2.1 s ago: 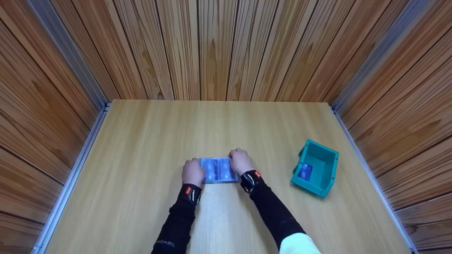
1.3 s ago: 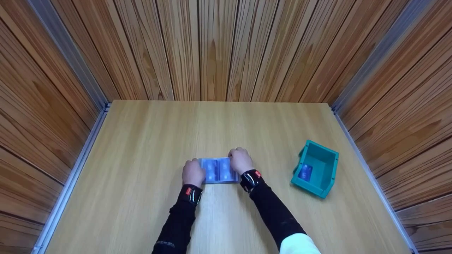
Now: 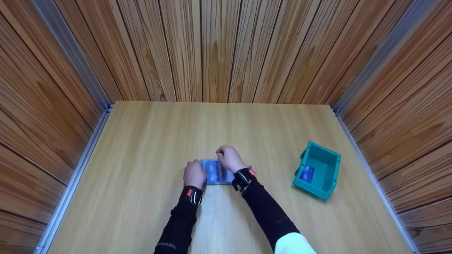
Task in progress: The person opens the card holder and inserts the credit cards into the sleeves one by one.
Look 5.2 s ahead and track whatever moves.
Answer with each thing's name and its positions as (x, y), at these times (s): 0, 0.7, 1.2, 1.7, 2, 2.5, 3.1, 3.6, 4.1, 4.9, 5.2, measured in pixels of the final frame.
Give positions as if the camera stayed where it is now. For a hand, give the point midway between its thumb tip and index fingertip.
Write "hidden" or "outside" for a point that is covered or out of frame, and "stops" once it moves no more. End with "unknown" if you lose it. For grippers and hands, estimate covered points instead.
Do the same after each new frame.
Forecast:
right hand: (221, 154) (217, 156) (216, 157) (216, 161) (217, 162) (217, 163) (217, 164) (217, 164) (219, 163) (249, 154) (261, 153)

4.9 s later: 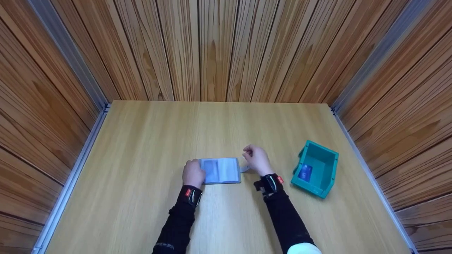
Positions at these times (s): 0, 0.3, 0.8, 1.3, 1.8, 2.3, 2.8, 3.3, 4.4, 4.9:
right hand: (247, 153) (259, 152) (281, 152) (306, 154) (316, 162) (311, 172) (311, 172) (310, 171) (312, 171) (317, 167)

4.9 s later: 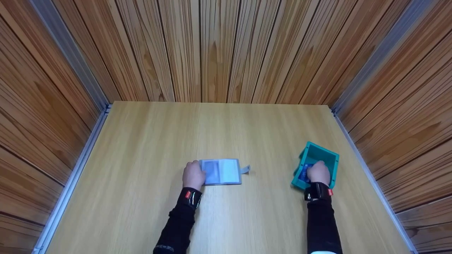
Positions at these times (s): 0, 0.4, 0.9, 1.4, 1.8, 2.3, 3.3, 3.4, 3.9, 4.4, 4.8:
blue credit card: (306, 172) (307, 171) (315, 164) (316, 155) (304, 151) (278, 150) (245, 157) (243, 159) (231, 164) (226, 165) (225, 166)
right hand: (317, 169) (319, 166) (328, 159) (328, 148) (316, 144) (288, 144) (253, 151) (251, 152) (239, 159) (236, 160) (235, 161)

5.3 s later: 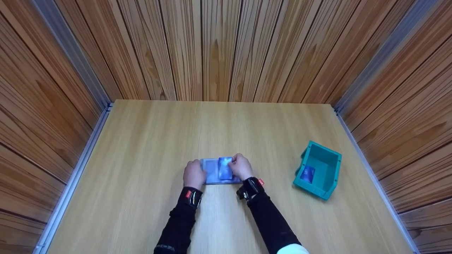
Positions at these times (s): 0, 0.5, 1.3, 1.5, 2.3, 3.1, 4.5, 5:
blue credit card: (225, 169) (223, 170) (213, 170) stops
right hand: (235, 164) (231, 165) (224, 165) (223, 165) (223, 166) (245, 153) (303, 148) (318, 155)

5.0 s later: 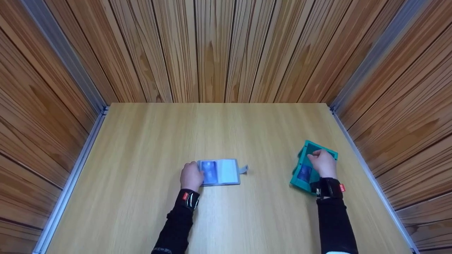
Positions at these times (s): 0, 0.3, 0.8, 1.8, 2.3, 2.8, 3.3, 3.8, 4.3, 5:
blue credit card: (304, 173) (304, 173) (304, 173) (304, 173) (304, 173) (303, 173) (303, 173) (305, 172) (309, 168) (316, 158)
right hand: (315, 155) (314, 162) (314, 166) unknown

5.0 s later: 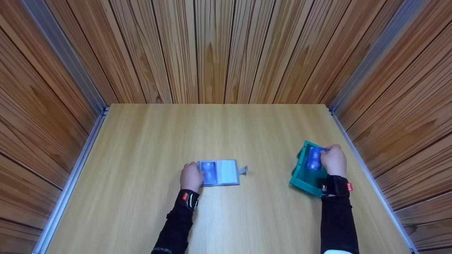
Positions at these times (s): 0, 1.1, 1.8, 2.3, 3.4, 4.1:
blue credit card: (315, 158) (284, 152) (260, 152) (248, 154) (229, 158) (224, 160)
left hand: (204, 172) (204, 171) (204, 172) (204, 172) (212, 156) (220, 157)
right hand: (328, 150) (296, 142) (271, 144) (259, 145) (239, 149) (234, 150)

